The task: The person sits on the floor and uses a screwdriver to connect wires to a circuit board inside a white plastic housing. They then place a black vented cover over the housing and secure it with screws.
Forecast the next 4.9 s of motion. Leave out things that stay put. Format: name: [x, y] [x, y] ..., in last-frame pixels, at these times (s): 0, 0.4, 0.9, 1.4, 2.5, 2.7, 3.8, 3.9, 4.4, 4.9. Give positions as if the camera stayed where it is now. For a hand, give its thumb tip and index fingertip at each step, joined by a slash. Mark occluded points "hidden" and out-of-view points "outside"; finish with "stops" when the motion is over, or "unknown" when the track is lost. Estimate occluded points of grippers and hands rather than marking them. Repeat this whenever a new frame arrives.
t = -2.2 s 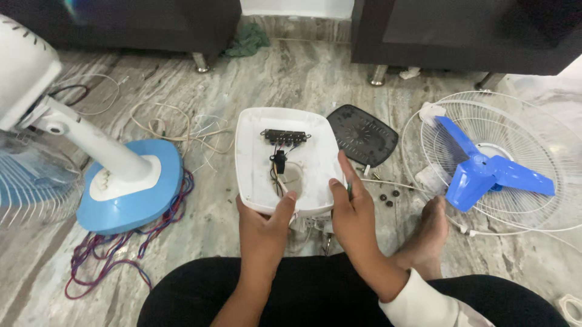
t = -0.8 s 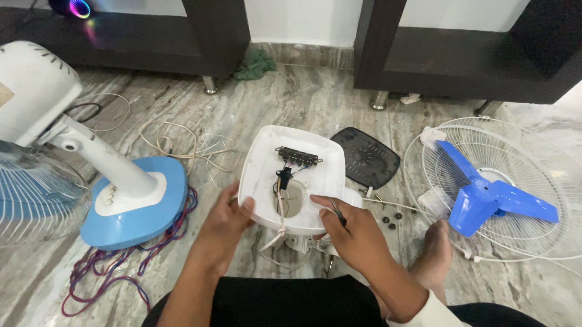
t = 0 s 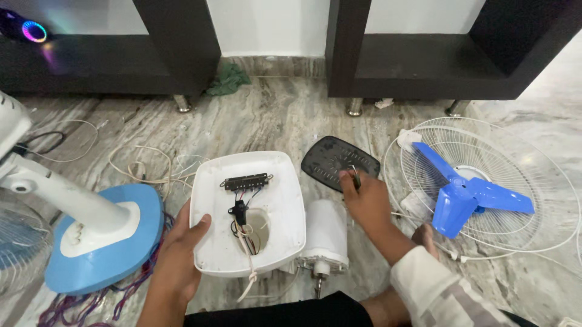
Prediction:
white plastic fan base housing: [247, 213] [247, 211] [250, 208] [250, 209] [236, 216] [214, 223] [262, 233] [264, 234] [263, 241] [267, 242]
black vented cover: [339, 163] [340, 166] [340, 170] [341, 165] [268, 202] [256, 219] [251, 242] [255, 244] [252, 245] [257, 247]
green screwdriver: [356, 179] [374, 178] [378, 177] hidden hidden hidden [336, 220] [335, 217] [331, 223] [331, 222]
left hand: [208, 219]/[206, 195] [208, 219]/[190, 191] [211, 212]/[197, 184] [209, 217]/[192, 185] [205, 215]/[197, 188] [189, 212]/[196, 187] [230, 263]/[197, 195] [231, 264]/[203, 194] [220, 238]/[202, 195] [219, 235]/[212, 195]
right hand: [343, 173]/[347, 179] [368, 186]/[380, 189] [368, 186]/[380, 188] [375, 177]/[381, 191] [298, 258]/[307, 238] [284, 283]/[281, 265] [307, 223]/[324, 202] [310, 219]/[324, 200] [304, 221]/[325, 197] [310, 217]/[328, 197]

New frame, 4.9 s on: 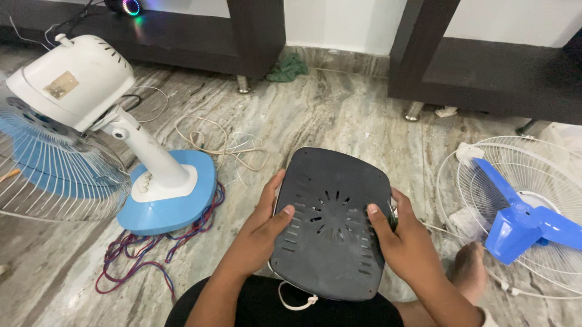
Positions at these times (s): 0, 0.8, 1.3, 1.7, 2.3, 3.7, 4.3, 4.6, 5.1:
white plastic fan base housing: [329, 223] [342, 235] [336, 236] [333, 239] [327, 262] [302, 232] [321, 214] [327, 212] [319, 204]
black vented cover: [331, 223] [344, 234] [338, 235] [335, 237] [328, 261] [303, 228] [319, 203] [326, 198] [318, 190]
green screwdriver: [393, 216] [406, 260] [402, 254] [401, 252] [405, 208] [376, 235] [385, 218] [390, 216] [378, 227]
left hand: [291, 207]/[285, 172] [303, 213]/[300, 175] [308, 211]/[297, 175] [301, 206]/[295, 181] [303, 205]/[302, 196] [257, 184]/[258, 172] [285, 197]/[285, 199] [299, 206]/[301, 208] [290, 197]/[293, 194]
right hand: [373, 207]/[391, 192] [406, 195]/[387, 207] [396, 191]/[383, 207] [396, 192]/[382, 213] [380, 190]/[388, 214] [353, 237]/[347, 250] [366, 213]/[359, 230] [372, 210]/[370, 233] [343, 224]/[347, 213]

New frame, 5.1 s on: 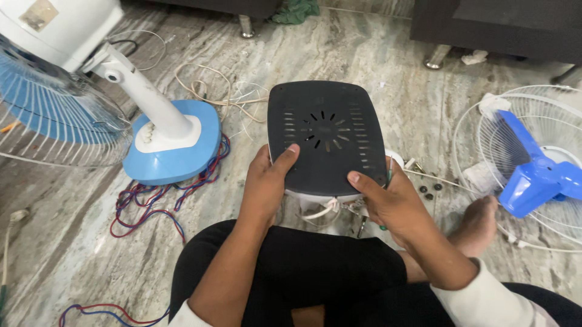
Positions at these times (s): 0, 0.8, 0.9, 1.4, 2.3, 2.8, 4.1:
white plastic fan base housing: [326, 153] [339, 148] [339, 147] [329, 144] [317, 145] [316, 139] [327, 148]
black vented cover: [326, 137] [340, 133] [339, 134] [331, 130] [318, 132] [317, 126] [333, 136]
green screwdriver: [389, 178] [398, 179] [400, 176] hidden hidden hidden [365, 197]
left hand: [294, 144]/[298, 141] [323, 159]/[311, 149] [316, 154]/[298, 142] [293, 140]/[297, 134] [279, 143]/[263, 120] [278, 139]/[281, 113] [298, 142]/[308, 133]
right hand: [351, 174]/[356, 163] [358, 172]/[364, 163] [357, 172]/[359, 160] [350, 169]/[371, 151] [434, 194]/[445, 189] [435, 185]/[445, 187] [325, 187]/[326, 174]

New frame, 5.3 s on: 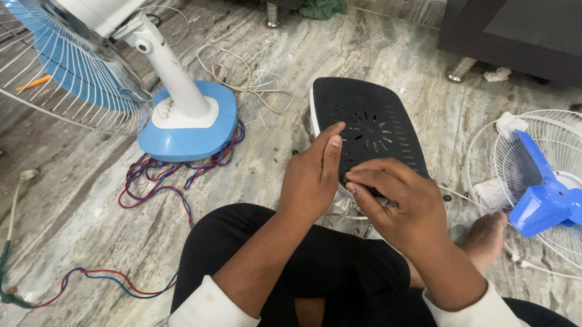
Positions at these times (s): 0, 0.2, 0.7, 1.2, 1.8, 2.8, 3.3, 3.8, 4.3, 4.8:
white plastic fan base housing: [360, 142] [362, 142] [368, 142] [374, 151] [358, 155] [368, 154] stops
black vented cover: [368, 134] [370, 134] [377, 139] [379, 143] [365, 145] [374, 144] stops
green screwdriver: [389, 203] [391, 196] [396, 180] [434, 179] [421, 163] [381, 155] [382, 156] [377, 159] [380, 156] [375, 162]
screw with black rubber foot: [346, 180] [347, 183] [350, 187] [333, 179] [333, 179] [335, 180] [335, 182] [335, 184] [334, 181] [339, 184]
left hand: [338, 138]/[342, 127] [338, 139]/[344, 127] [344, 145]/[351, 130] [339, 139]/[347, 124] [317, 133]/[331, 125] [329, 136]/[343, 129] [331, 136]/[343, 131] [331, 137]/[344, 130] [331, 138]/[343, 132] [336, 142]/[347, 134]
right hand: [349, 188]/[352, 177] [352, 192]/[355, 180] [344, 200]/[348, 186] [448, 161]/[440, 156] [398, 171]/[407, 150] [369, 169]/[388, 112] [367, 170]/[389, 109] [364, 172]/[382, 112] [364, 169]/[383, 111] [376, 166]/[385, 111]

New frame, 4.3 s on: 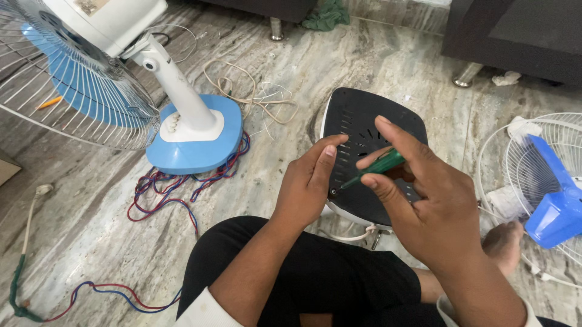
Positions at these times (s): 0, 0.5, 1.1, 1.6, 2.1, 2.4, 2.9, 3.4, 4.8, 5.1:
white plastic fan base housing: [369, 163] [371, 163] [373, 163] [374, 165] [372, 163] [371, 164] [373, 165] [374, 168] [381, 170] [380, 170]
black vented cover: [376, 153] [377, 156] [379, 158] [379, 158] [378, 157] [377, 158] [379, 159] [380, 161] [388, 165] [386, 165]
green screwdriver: [379, 166] [373, 172] [366, 177] [375, 179] [382, 178] [370, 175] [374, 176] [373, 179] [382, 174] [376, 177]
screw with black rubber foot: [333, 193] [337, 195] [338, 199] [339, 197] [337, 195] [338, 196] [342, 197] [339, 198] [346, 201] [346, 201]
left hand: [331, 148]/[344, 142] [336, 152]/[348, 143] [339, 152]/[351, 144] [338, 150]/[351, 143] [338, 147]/[351, 140] [335, 149]/[347, 142] [339, 150]/[352, 142] [339, 152]/[350, 144] [349, 156]/[361, 148] [349, 157]/[360, 149]
right hand: [363, 179]/[380, 122] [374, 176]/[381, 122] [380, 168]/[389, 149] [381, 174]/[396, 157] [376, 172]/[404, 162] [391, 175]/[386, 154] [380, 171]/[397, 160] [376, 177]/[377, 150] [365, 178]/[372, 167] [370, 188]/[361, 155]

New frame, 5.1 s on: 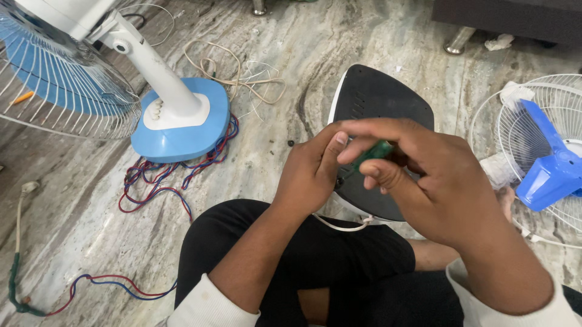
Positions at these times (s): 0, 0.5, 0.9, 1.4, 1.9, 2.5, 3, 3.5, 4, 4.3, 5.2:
black vented cover: [383, 141] [380, 140] [374, 136] stops
green screwdriver: [371, 154] [377, 160] [366, 169] [382, 158] [365, 157] [363, 158] [368, 157] [368, 151] [368, 163] [377, 152] [379, 149]
screw with black rubber foot: [339, 181] hidden hidden hidden [327, 176] [329, 175] stops
left hand: [343, 134]/[355, 126] [342, 137]/[350, 131] [334, 132]/[343, 126] [336, 127]/[345, 121] [329, 133]/[339, 129] [332, 128]/[343, 121] [333, 130]/[343, 125] [331, 129]/[342, 124] [330, 131]/[341, 125] [334, 133]/[343, 127] [335, 130]/[345, 126]
right hand: [366, 166]/[354, 131] [352, 164]/[367, 156] [361, 182]/[352, 162] [358, 166]/[376, 159] [358, 165]/[350, 137] [350, 171]/[350, 130] [347, 168]/[359, 152] [349, 166]/[361, 120] [371, 162]/[366, 146] [378, 150]/[380, 133] [374, 147]/[387, 134]

